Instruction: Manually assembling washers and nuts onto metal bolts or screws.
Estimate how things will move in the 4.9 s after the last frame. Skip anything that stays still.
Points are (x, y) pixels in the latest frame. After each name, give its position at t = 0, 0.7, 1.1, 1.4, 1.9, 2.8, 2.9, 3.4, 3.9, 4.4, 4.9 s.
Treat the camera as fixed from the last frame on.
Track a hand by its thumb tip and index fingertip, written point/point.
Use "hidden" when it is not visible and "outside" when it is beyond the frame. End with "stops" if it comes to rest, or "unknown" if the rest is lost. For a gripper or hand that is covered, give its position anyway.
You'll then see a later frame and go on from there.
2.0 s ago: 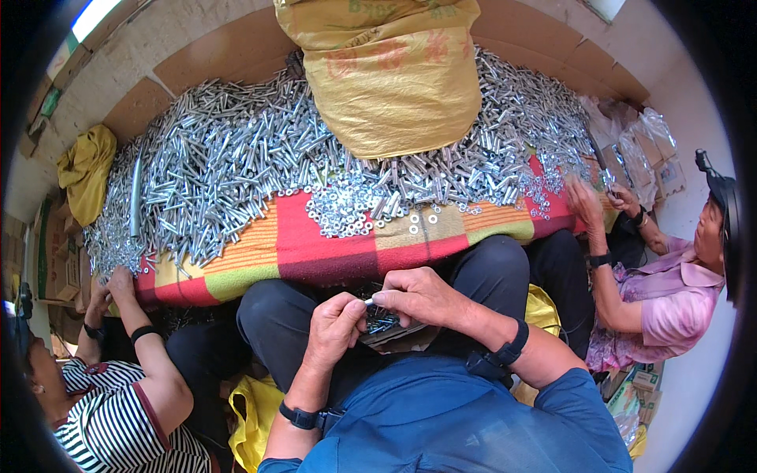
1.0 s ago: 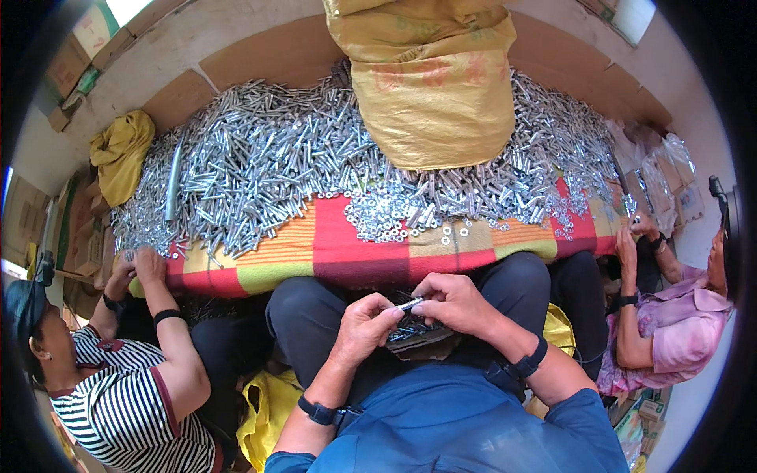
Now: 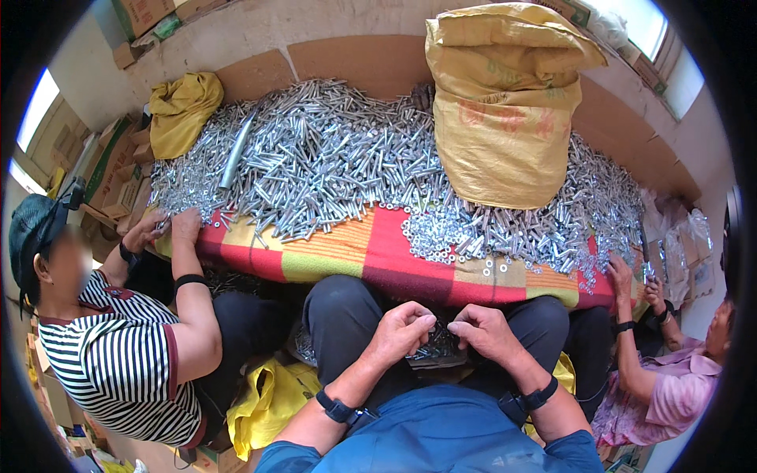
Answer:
left hand: (432, 317)/(432, 321) (433, 318)/(433, 324) (433, 318)/(434, 324) (435, 321)/(435, 326) (436, 320)/(437, 325) (441, 317)/(441, 323) (443, 317)/(442, 323) (438, 316)/(438, 323) (416, 312)/(417, 315) (333, 270)/(336, 279) (311, 246)/(310, 246)
right hand: (455, 325)/(458, 329) (531, 284)/(538, 284) (534, 282)/(540, 283) (534, 282)/(540, 282) (534, 281)/(540, 282) (538, 280)/(545, 280) (539, 280)/(546, 281) (535, 280)/(542, 279) (530, 281)/(537, 280) stops

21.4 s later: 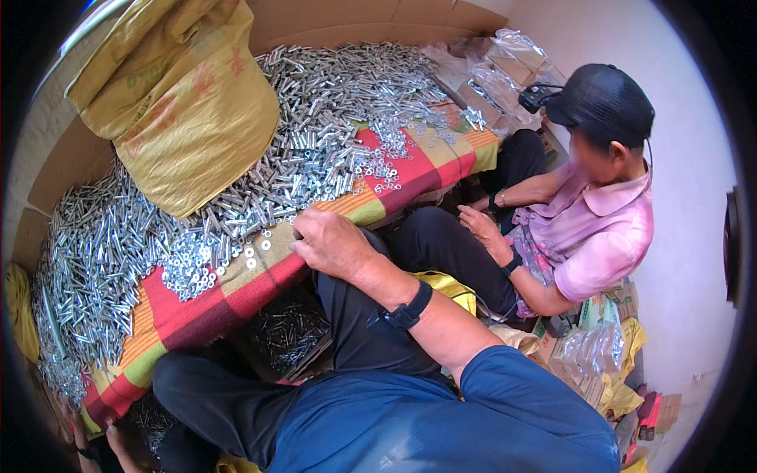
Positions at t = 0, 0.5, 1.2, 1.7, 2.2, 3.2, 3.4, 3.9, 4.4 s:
slim silver bolt: hidden hidden hidden hidden hidden (214, 359) (227, 354) (229, 351) (234, 345)
right hand: (297, 246)/(306, 236) (296, 247)/(302, 237) (296, 248)/(303, 237) (295, 249)/(301, 238) (295, 247)/(304, 237) (303, 242)/(310, 234) (300, 243)/(308, 235) (304, 242)/(311, 235) (282, 291)/(282, 285)

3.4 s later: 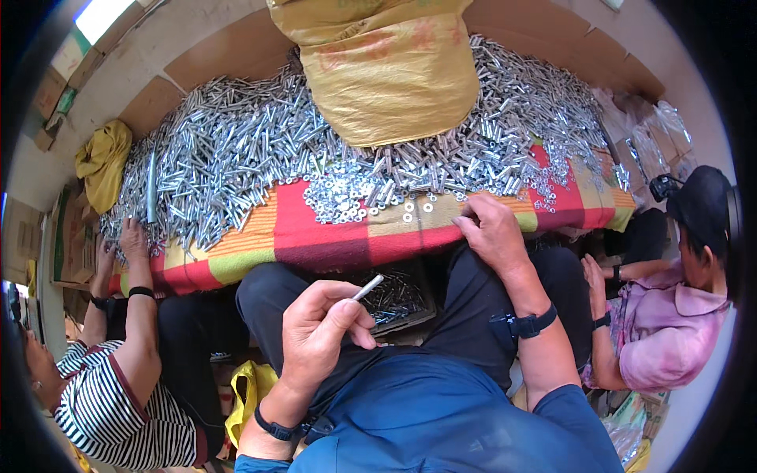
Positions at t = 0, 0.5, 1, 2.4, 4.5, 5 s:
slim silver bolt: (367, 289) (367, 287) (373, 283) (442, 245) hidden (494, 249)
left hand: (350, 300)/(358, 293) (346, 295)/(365, 295) (351, 288)/(372, 295) (344, 283)/(359, 285) unknown
right hand: (462, 220)/(471, 216) (465, 220)/(474, 217) (434, 255)/(434, 249) (448, 256)/(453, 250) unknown

